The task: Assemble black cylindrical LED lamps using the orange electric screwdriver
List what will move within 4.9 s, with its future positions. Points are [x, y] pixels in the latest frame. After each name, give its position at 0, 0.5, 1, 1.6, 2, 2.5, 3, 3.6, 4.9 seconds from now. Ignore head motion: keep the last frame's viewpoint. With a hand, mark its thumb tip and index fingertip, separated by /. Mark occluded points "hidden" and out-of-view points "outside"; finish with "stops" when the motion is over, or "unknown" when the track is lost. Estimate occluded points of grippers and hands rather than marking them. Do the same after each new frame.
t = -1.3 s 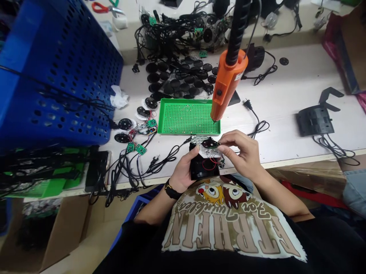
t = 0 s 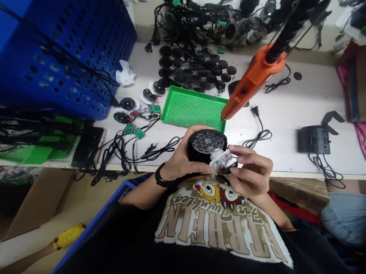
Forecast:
black half-cylinder lamp housing: [206, 148] [210, 148] [213, 149] [214, 149] [197, 149] [176, 144] stops
white LED module with motor and wired circuit board: [222, 160] [221, 157] [225, 159] [224, 159] [217, 152] [209, 151] stops
black perforated disc: [227, 167] [222, 164] [223, 160] [223, 156] [224, 153] [210, 147] stops
orange electric screwdriver: [252, 81] [252, 81] [252, 81] [252, 81] [252, 81] [252, 81] [252, 81] [275, 89] [271, 154]
left hand: [216, 170]/[211, 133] [215, 160]/[215, 133] [217, 163]/[219, 134] [218, 159]/[220, 132] [196, 134]/[196, 128] [168, 131]/[166, 127] [213, 162]/[206, 139] [214, 154]/[210, 140] [216, 154]/[213, 140]
right hand: [228, 170]/[227, 180] [221, 167]/[225, 173] [223, 167]/[228, 172] [223, 167]/[226, 174] [216, 163]/[226, 145] [209, 156]/[208, 142] [213, 157]/[210, 140] [255, 107]/[257, 70] [235, 147]/[238, 129]

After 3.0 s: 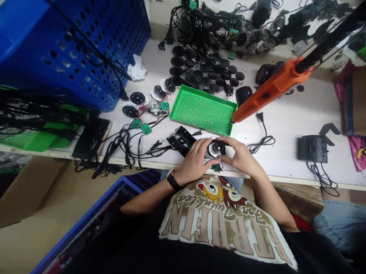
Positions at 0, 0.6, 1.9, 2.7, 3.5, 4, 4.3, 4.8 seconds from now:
black perforated disc: [217, 148] [217, 147] [219, 147] [219, 148] [206, 120] stops
orange electric screwdriver: [272, 89] [297, 96] [293, 155] [290, 151] [304, 125] [302, 121] [303, 124] [316, 131]
left hand: [219, 162]/[215, 139] [220, 154]/[218, 141] [222, 154]/[221, 141] [222, 154]/[223, 141] [210, 123]/[209, 117] [206, 126]/[205, 119] [206, 122]/[208, 118] [219, 155]/[223, 140]
right hand: [219, 157]/[217, 140] [278, 111]/[277, 78] [253, 147]/[257, 131] [241, 139]/[245, 125] [269, 118]/[277, 112] [269, 119]/[275, 111] [272, 122]/[273, 114] [279, 128]/[282, 119]

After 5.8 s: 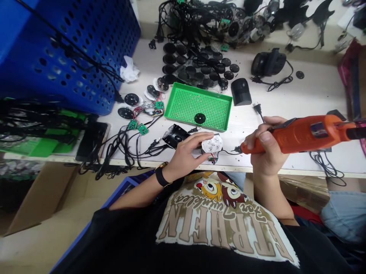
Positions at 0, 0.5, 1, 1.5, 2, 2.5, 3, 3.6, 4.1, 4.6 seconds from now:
orange electric screwdriver: [295, 135] [294, 136] [293, 135] [308, 136] [266, 126] [268, 127] [260, 129] [260, 127] [256, 125] [257, 128]
left hand: [210, 152]/[215, 137] [207, 150]/[211, 144] [205, 146]/[211, 139] [212, 150]/[217, 127] [211, 144]/[218, 138] stops
right hand: [259, 134]/[268, 122] [259, 135]/[266, 123] [259, 134]/[265, 122] [270, 134]/[274, 121] [233, 126]/[239, 113] [235, 126]/[243, 114] [228, 128]/[234, 118] [229, 125]/[236, 108] [228, 123]/[233, 109] [226, 123]/[229, 113]

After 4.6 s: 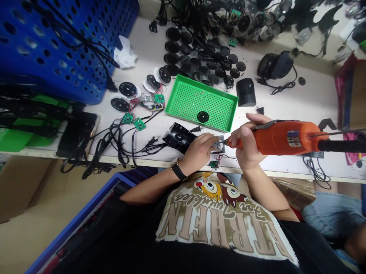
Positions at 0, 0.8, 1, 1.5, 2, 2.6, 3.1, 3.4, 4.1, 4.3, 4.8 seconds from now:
orange electric screwdriver: [276, 138] [283, 141] [273, 141] [257, 142] [256, 147] [256, 143] [250, 141] [284, 150] [301, 134] [298, 136] [280, 137]
left hand: [212, 145]/[221, 140] [214, 146]/[218, 138] [212, 145]/[218, 137] [211, 145]/[218, 139] [212, 145]/[218, 139] [214, 145]/[217, 139] [213, 145]/[217, 139] [216, 150]/[217, 139] [220, 153]/[220, 143] stops
right hand: [242, 129]/[244, 118] [247, 131]/[264, 105] [236, 134]/[244, 112] [221, 138]/[228, 118] [221, 139]/[223, 125] [223, 136]/[236, 107] [214, 135]/[222, 112] [248, 139]/[254, 124] [299, 156]/[273, 114] [312, 166]/[266, 123] [249, 132]/[264, 121]

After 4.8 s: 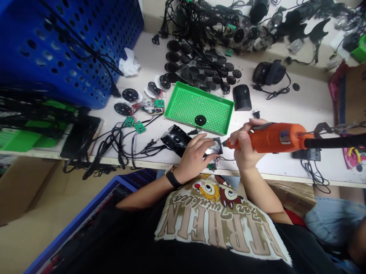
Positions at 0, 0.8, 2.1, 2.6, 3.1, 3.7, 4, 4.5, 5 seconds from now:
orange electric screwdriver: [269, 138] [299, 163] [256, 139] [273, 137] [272, 142] [292, 160] [295, 162] [273, 140] hidden
left hand: [217, 154]/[217, 144] [218, 154]/[217, 153] [212, 149]/[215, 143] [213, 149]/[214, 141] [210, 152]/[212, 145] [217, 155]/[215, 157] [223, 164]/[219, 167] [212, 157]/[212, 157] [211, 156]/[216, 154]
right hand: [240, 133]/[254, 123] [256, 155]/[272, 137] [219, 138]/[225, 131] [239, 134]/[239, 131] [231, 142]/[229, 137] [266, 157]/[262, 140] [274, 158]/[267, 140] [237, 137]/[235, 136] unknown

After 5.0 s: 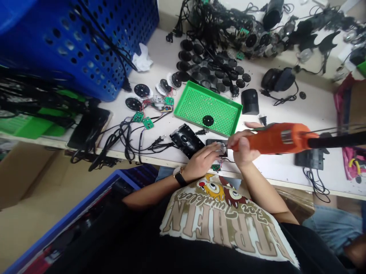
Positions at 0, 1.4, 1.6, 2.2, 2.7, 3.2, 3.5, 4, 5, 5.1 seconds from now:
orange electric screwdriver: hidden [263, 146] [255, 145] [297, 153] [309, 146] [330, 144] [346, 141] [251, 101] [314, 127] [326, 124]
left hand: [218, 157]/[223, 155] [217, 153]/[212, 143] [214, 152]/[210, 143] [227, 157]/[222, 156] [230, 161]/[224, 158] [220, 142]/[219, 140] [222, 149]/[224, 139] [202, 142]/[201, 135] [216, 141]/[217, 144] [211, 133]/[214, 138]

